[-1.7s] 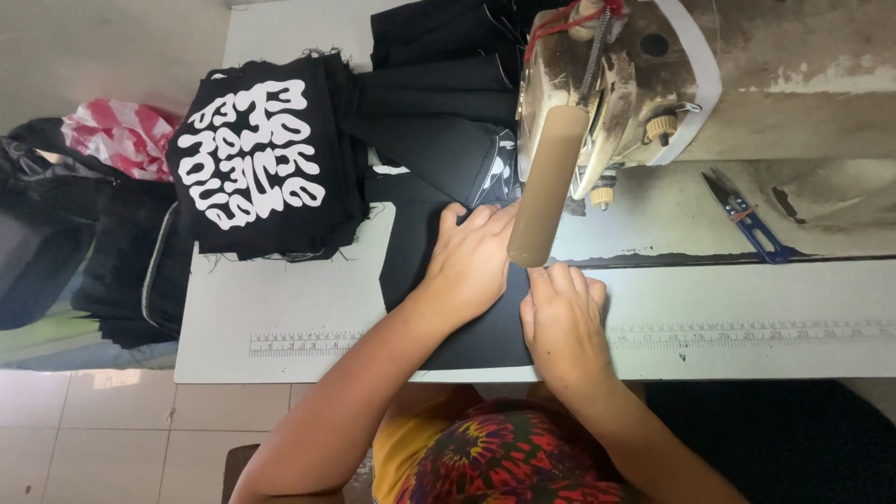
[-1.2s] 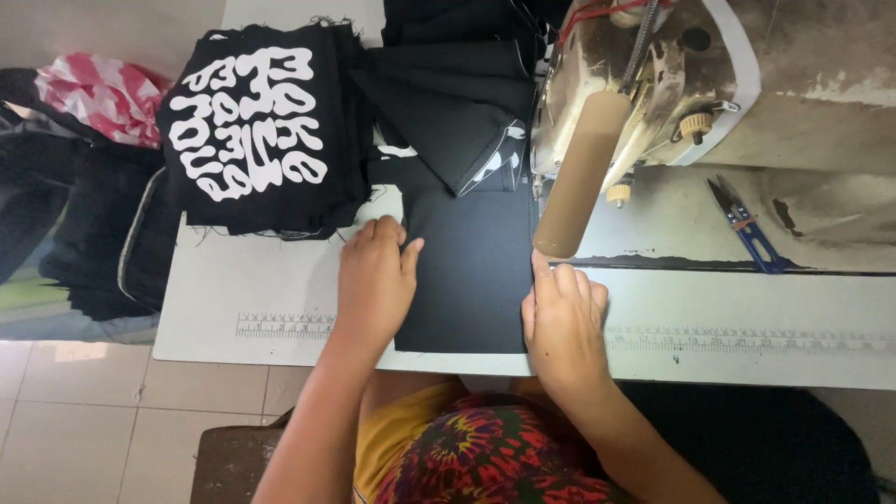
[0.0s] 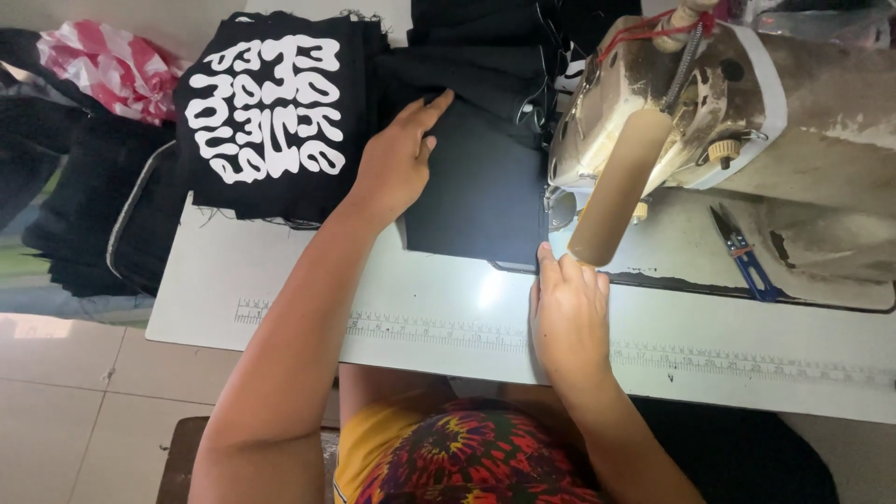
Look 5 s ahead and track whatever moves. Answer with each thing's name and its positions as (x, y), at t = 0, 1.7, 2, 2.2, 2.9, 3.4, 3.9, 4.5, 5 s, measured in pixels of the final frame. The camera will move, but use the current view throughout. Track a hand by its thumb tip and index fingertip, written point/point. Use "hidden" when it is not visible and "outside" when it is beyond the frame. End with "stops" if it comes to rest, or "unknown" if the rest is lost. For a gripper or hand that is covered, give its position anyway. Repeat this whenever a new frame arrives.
black fabric panel: (473, 179) (477, 124) stops
black fabric panel with white lettering: (273, 112) (273, 112) (273, 112) (273, 112) (269, 110) (383, 260) (464, 311) (461, 311) (471, 289)
left hand: (426, 140)/(446, 94) outside (245, 109)/(250, 87) (330, 167)/(322, 143) (329, 181)/(329, 169) (387, 239)/(401, 230) (535, 222)/(534, 210) (535, 248)/(532, 246) (531, 251)/(538, 247)

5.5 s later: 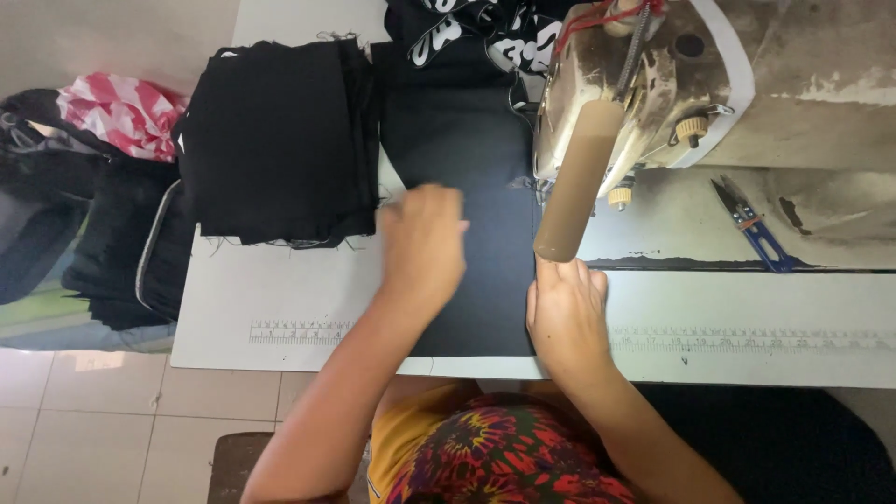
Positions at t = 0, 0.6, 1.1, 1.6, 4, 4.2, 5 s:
black fabric panel with white lettering: (465, 273) (465, 239) (467, 195) (458, 153) (440, 111) stops
black fabric panel: (269, 140) (269, 140) (269, 140) (269, 140) (269, 140) (268, 122) (466, 301)
left hand: (471, 233)/(468, 215) (425, 187)/(452, 178) (421, 140)/(445, 127) (414, 106)/(441, 82) (303, 212)/(302, 184) (302, 188)/(304, 172) (493, 236)/(493, 226)
right hand: (544, 285)/(537, 245) (538, 277)/(539, 235) (539, 273)/(538, 236) (540, 264)/(534, 223) unknown

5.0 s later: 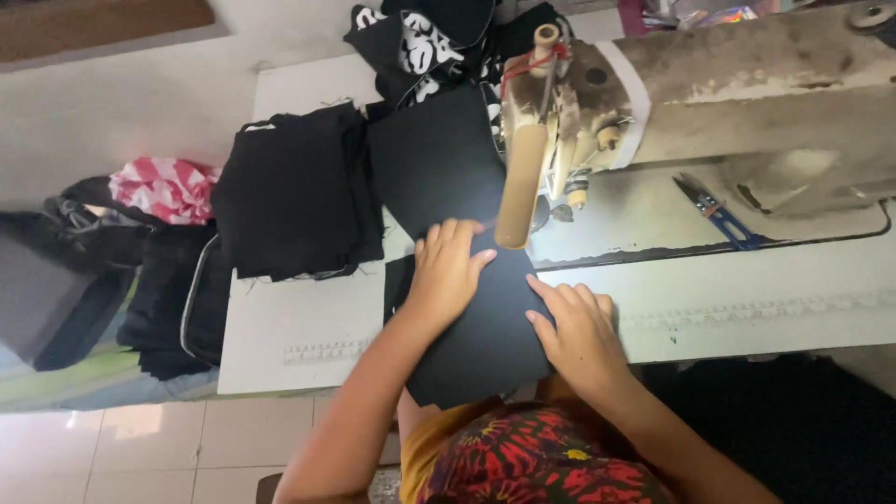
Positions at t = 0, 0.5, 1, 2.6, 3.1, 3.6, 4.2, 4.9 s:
black fabric panel: (476, 319) (477, 312) (468, 302) (474, 315) (474, 315) (470, 304) (467, 307) (467, 299)
black fabric panel with white lettering: (396, 291) (408, 356) (321, 231) stops
left hand: (491, 258)/(491, 251) (471, 246)/(468, 234) (290, 184)/(287, 178) unknown
right hand: (526, 316)/(531, 285) (536, 301)/(544, 258) (528, 296)/(518, 268) unknown

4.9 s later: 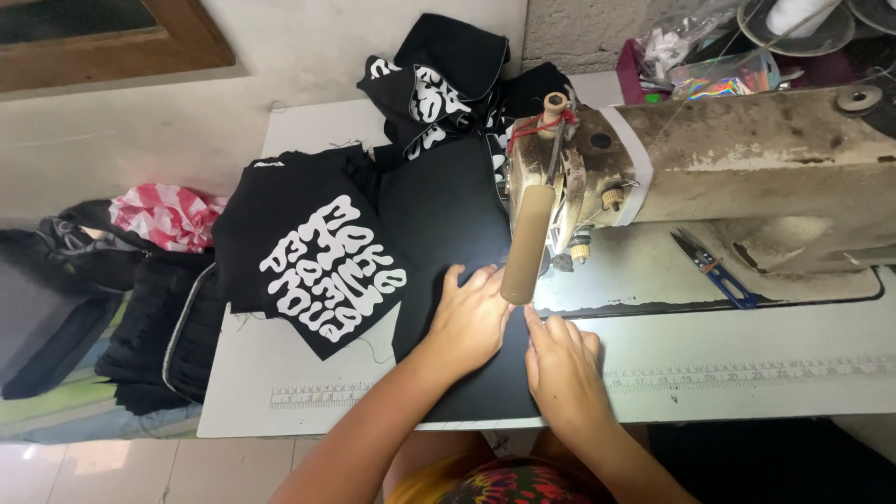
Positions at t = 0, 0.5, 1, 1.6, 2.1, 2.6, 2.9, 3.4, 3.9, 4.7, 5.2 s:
black fabric panel: (472, 347) (466, 329) (467, 313) (461, 270) (454, 230) (449, 215) stops
black fabric panel with white lettering: (322, 272) (322, 272) (322, 272) (322, 272) (322, 272) (322, 272) (333, 258) (329, 274) (466, 356) (467, 429) (464, 364)
left hand: (508, 297)/(520, 286) (441, 294)/(457, 300) (408, 284)/(439, 259) (407, 233)/(427, 214) (399, 200)/(425, 173) (375, 204)/(399, 164) (304, 216)/(278, 200) (287, 232)/(299, 213) (460, 297)/(461, 287) (457, 354)/(461, 335) (525, 292)/(502, 265)
right hand: (535, 349)/(526, 306) (533, 348)/(528, 311) (532, 353)/(529, 313) (529, 337)/(525, 302) (542, 318)/(524, 280) (535, 311)/(521, 275) (527, 316)/(521, 281) (503, 323)/(496, 300) (509, 358)/(510, 325) (508, 424)/(495, 370) (534, 370)/(524, 329)

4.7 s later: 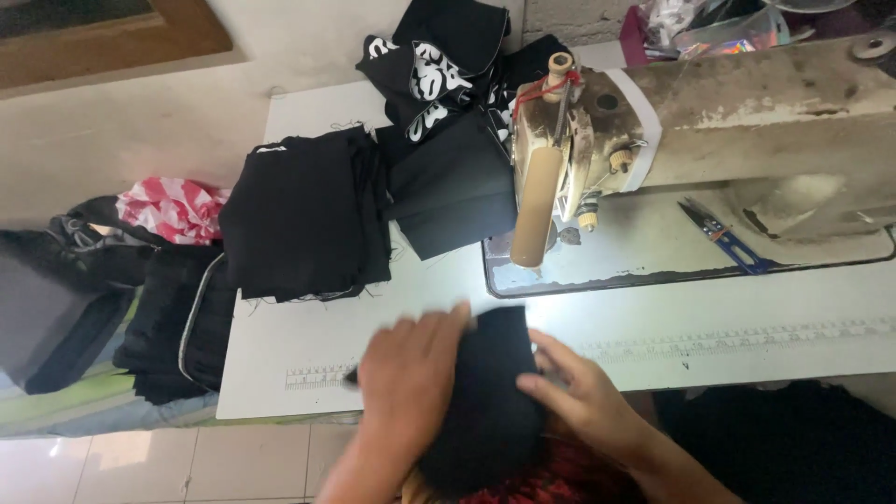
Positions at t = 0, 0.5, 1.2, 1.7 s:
black fabric panel with white lettering: (476, 399) (472, 340) (473, 334) (475, 327)
left hand: (464, 322)/(467, 302) (530, 263)/(505, 238) (498, 254)/(503, 261) (519, 279)/(524, 283)
right hand: (517, 390)/(502, 339) (541, 340)/(529, 300) (544, 344)/(532, 303) (544, 332)/(535, 291)

